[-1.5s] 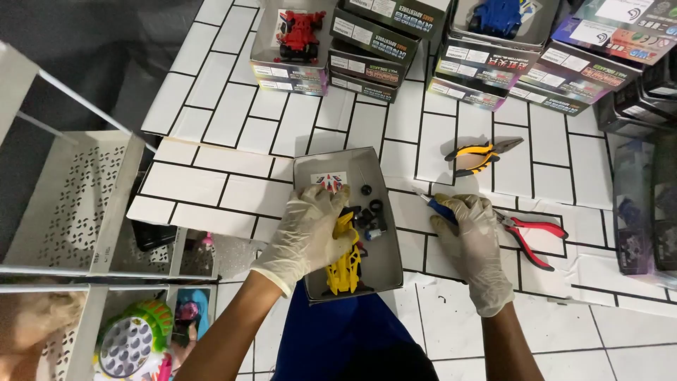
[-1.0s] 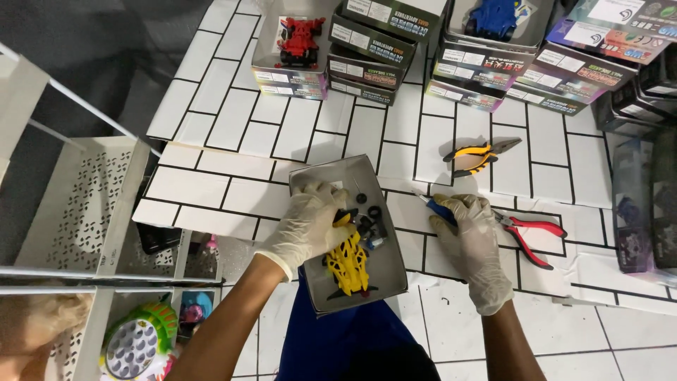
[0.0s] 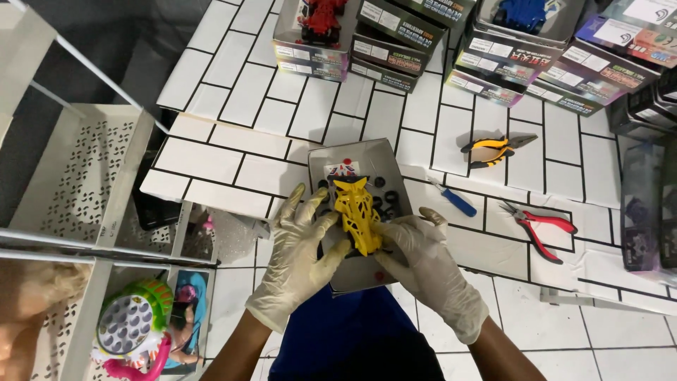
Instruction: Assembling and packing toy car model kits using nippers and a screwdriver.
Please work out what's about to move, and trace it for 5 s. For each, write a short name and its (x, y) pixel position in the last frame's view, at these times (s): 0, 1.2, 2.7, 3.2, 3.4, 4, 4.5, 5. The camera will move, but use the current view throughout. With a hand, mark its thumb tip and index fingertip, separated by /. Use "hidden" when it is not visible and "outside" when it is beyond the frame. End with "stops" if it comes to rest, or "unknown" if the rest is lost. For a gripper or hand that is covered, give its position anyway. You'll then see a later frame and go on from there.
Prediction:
yellow car body shell: (358, 216) (356, 210) (355, 203) (358, 208) (358, 206) (362, 199) (376, 195) (373, 198)
black car chassis: hidden hidden (361, 235) (354, 224) stops
left hand: (351, 244)/(338, 219) (358, 250)/(336, 215) (354, 224)/(339, 212) (365, 244)/(354, 227) (367, 245)/(358, 223) (334, 220)/(321, 192) (328, 201)/(324, 194) (331, 193)/(328, 185)
right hand: (375, 254)/(382, 233) (375, 248)/(382, 231) (377, 229)/(379, 223) (368, 251)/(379, 223) (370, 247)/(378, 220) (381, 230)/(390, 221) (403, 210)/(410, 207) (402, 216)/(404, 207)

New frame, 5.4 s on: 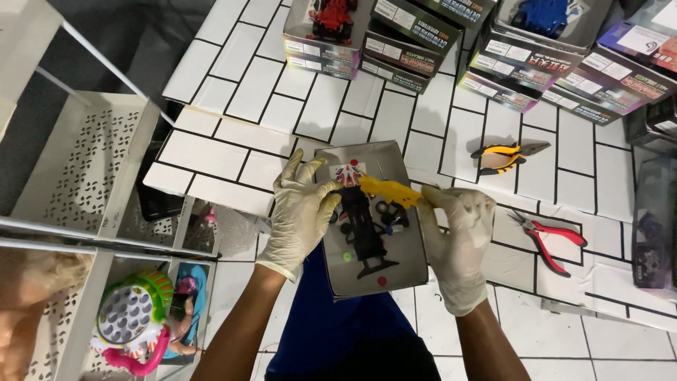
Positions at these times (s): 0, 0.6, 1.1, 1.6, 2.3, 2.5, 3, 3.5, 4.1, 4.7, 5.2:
grey cardboard box tray: (370, 218) (370, 218) (370, 218) (370, 218) (370, 218) (370, 221) (372, 218) (372, 214) (371, 215) (364, 207) (355, 194)
yellow car body shell: (389, 192) (371, 209) (381, 215) (373, 212) stops
left hand: (340, 198)/(339, 189) (337, 201)/(341, 186) (381, 215)/(367, 187) (346, 92)/(335, 52) (318, 130)/(297, 116) (342, 220)/(324, 203) (326, 221)/(321, 190) (330, 216)/(323, 193) (333, 233)/(319, 206) (318, 239)/(309, 203) (324, 218)/(304, 188)
right hand: (423, 199)/(426, 194) (384, 240)/(390, 218) (480, 194)/(486, 175) (502, 216)/(504, 195) (510, 211)/(514, 191) (442, 228)/(445, 206) (404, 221)/(407, 198) (404, 218)/(415, 198) (403, 221)/(409, 200) (407, 215)/(409, 200) (406, 210)/(416, 186)

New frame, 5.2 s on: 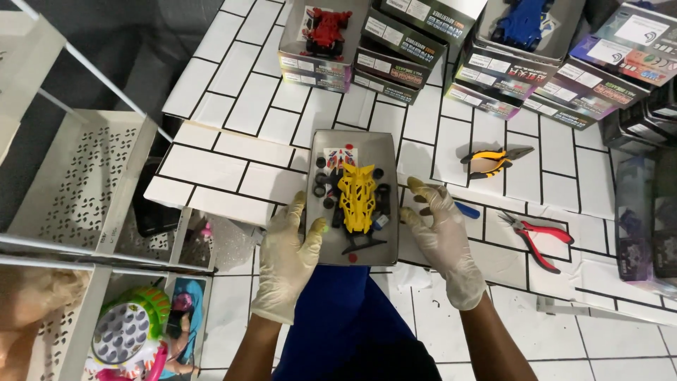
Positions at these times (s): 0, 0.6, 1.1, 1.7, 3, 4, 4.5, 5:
yellow car body shell: (357, 197) (353, 190) (349, 190) (356, 198) (353, 196) (339, 191) (336, 199) (349, 194)
left hand: (323, 222)/(303, 194) (365, 221)/(339, 177) (369, 196)/(356, 174) (381, 196)/(369, 186) (371, 192)/(369, 182) (368, 186)/(353, 167) (325, 177)/(312, 169) (313, 194)/(310, 187)
right hand: (401, 212)/(410, 188) (368, 182)/(362, 158) (373, 193)/(372, 175) (381, 192)/(380, 188) (380, 187)/(377, 173) (388, 193)/(392, 177) (394, 192)/(394, 173) (393, 189)/(396, 169)

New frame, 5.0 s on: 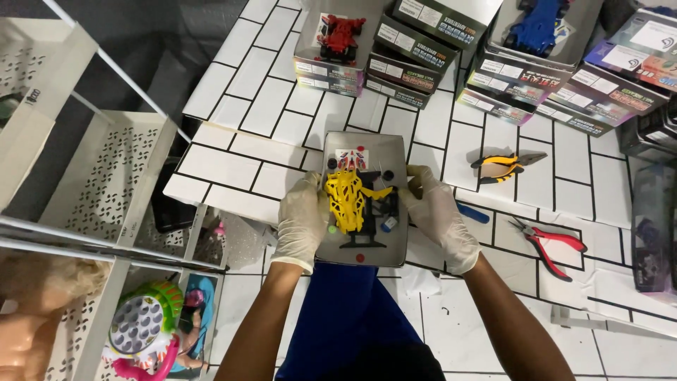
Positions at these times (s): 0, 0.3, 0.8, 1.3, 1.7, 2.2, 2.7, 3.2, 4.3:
grey cardboard box tray: (362, 199) (363, 195) (359, 198) (346, 199) (315, 202) (312, 217) (318, 207) (362, 200) (509, 203)
yellow-handled pliers: (509, 165) (509, 165) (504, 161) (498, 177) (498, 177) (472, 169) (389, 157) hidden (376, 152)
red-handled pliers: (547, 242) (547, 242) (547, 242) (549, 242) (569, 220) (486, 173) (403, 168) (421, 162) (403, 159)
left hand: (323, 196)/(320, 189) (320, 190)/(319, 180) (327, 198)/(316, 196) (308, 199)/(304, 193) (267, 205)/(269, 196) (263, 216)/(258, 204) (269, 209)/(259, 192) (310, 203)/(310, 197) (399, 197)/(406, 175)
right hand: (400, 193)/(404, 173) (394, 191)/(403, 170) (468, 178)/(478, 151) (528, 226)/(543, 188) (551, 221)/(553, 212) (466, 176)/(483, 156) (382, 178)/(404, 147) (427, 172)/(423, 155) (547, 205)/(555, 183)

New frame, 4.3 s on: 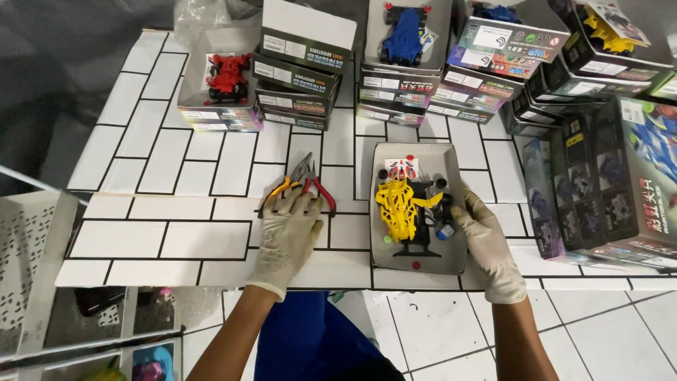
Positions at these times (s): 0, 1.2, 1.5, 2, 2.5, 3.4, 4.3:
grey cardboard box tray: (418, 208) (410, 209) (403, 207) (404, 205) (408, 211) (403, 218) (361, 222)
printed box lid: hidden hidden (446, 193) (443, 188) (441, 190) (435, 205) (476, 173)
left hand: (321, 223)/(322, 200) (375, 232)/(371, 201) (377, 229)/(374, 206) (376, 219)/(372, 208) (377, 172)/(367, 147) (370, 156)/(387, 138) (294, 178)/(300, 170)
right hand: (449, 203)/(454, 179) (447, 209)/(445, 190) (441, 206)/(431, 190) (432, 192)/(440, 189) (439, 187)/(441, 187) (424, 185)/(428, 174) (513, 154)/(511, 123)

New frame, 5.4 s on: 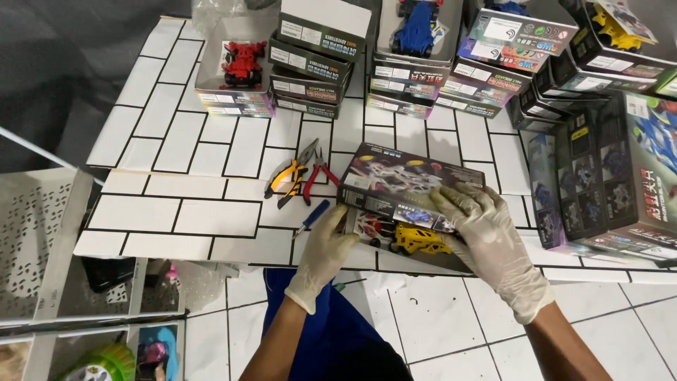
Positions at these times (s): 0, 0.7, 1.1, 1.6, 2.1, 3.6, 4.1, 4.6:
grey cardboard box tray: (402, 235) (385, 251) hidden hidden hidden hidden hidden hidden
printed box lid: (410, 188) (396, 208) (397, 212) (396, 213) (401, 210) (404, 202) (405, 207) (399, 199)
left hand: (371, 235)/(357, 200) (347, 243)/(329, 192) (344, 236)/(314, 216) (337, 235)/(329, 224) (346, 229)/(336, 213) (342, 224)/(336, 193) (368, 235)/(358, 188) (431, 236)/(450, 216)
right hand: (438, 236)/(430, 195) (420, 255)/(420, 222) (418, 260)/(421, 222) (421, 264)/(421, 226) (423, 263)/(423, 224) (426, 254)/(436, 222) (441, 270)/(487, 226) (446, 261)/(458, 264)

